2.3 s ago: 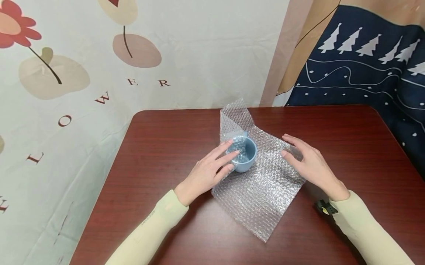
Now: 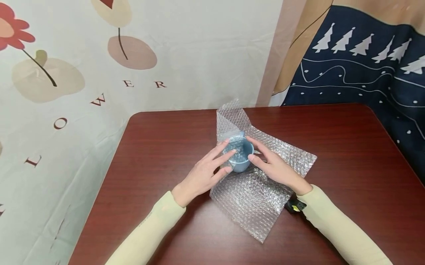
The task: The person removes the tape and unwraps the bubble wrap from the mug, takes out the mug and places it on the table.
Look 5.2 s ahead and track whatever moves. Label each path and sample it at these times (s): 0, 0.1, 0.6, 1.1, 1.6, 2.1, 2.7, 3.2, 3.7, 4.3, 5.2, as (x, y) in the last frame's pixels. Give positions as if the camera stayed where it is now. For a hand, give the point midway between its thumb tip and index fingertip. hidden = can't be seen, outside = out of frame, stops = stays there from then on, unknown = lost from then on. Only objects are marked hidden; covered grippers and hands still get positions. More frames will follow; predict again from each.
bubble wrap sheet: (252, 174) (252, 174) (252, 173) (251, 174) (251, 173) (250, 173) (248, 172) (246, 172) stops
left hand: (228, 161) (228, 161) (224, 156) (220, 158) (218, 157) (208, 153) (197, 151) (187, 149) (181, 144) (172, 144) (172, 157)

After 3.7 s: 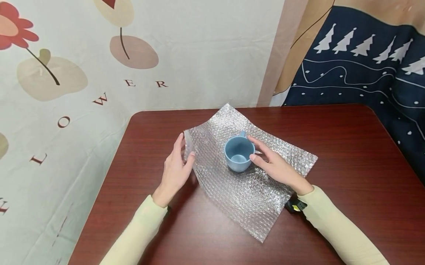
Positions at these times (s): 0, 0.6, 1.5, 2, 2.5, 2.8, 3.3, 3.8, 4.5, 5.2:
left hand: (181, 143) (173, 143) (173, 157) (174, 159) (178, 161) (177, 162) (178, 163) (184, 156) (199, 163) (200, 167)
right hand: (243, 146) (244, 147) (244, 147) (244, 146) (244, 146) (244, 146) (243, 146) (243, 145) (232, 149) (232, 150)

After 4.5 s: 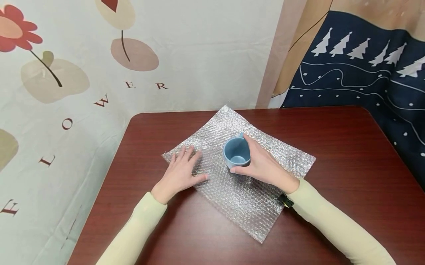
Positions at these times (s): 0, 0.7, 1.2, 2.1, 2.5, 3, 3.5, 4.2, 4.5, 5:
blue mug: (238, 153) (239, 154) (246, 153) (275, 143) (291, 136) (308, 130) (321, 130) (330, 134) (332, 135) (334, 137)
right hand: (232, 151) (232, 151) (239, 150) (270, 137) (289, 130) (307, 123) (322, 123) (331, 126) unknown

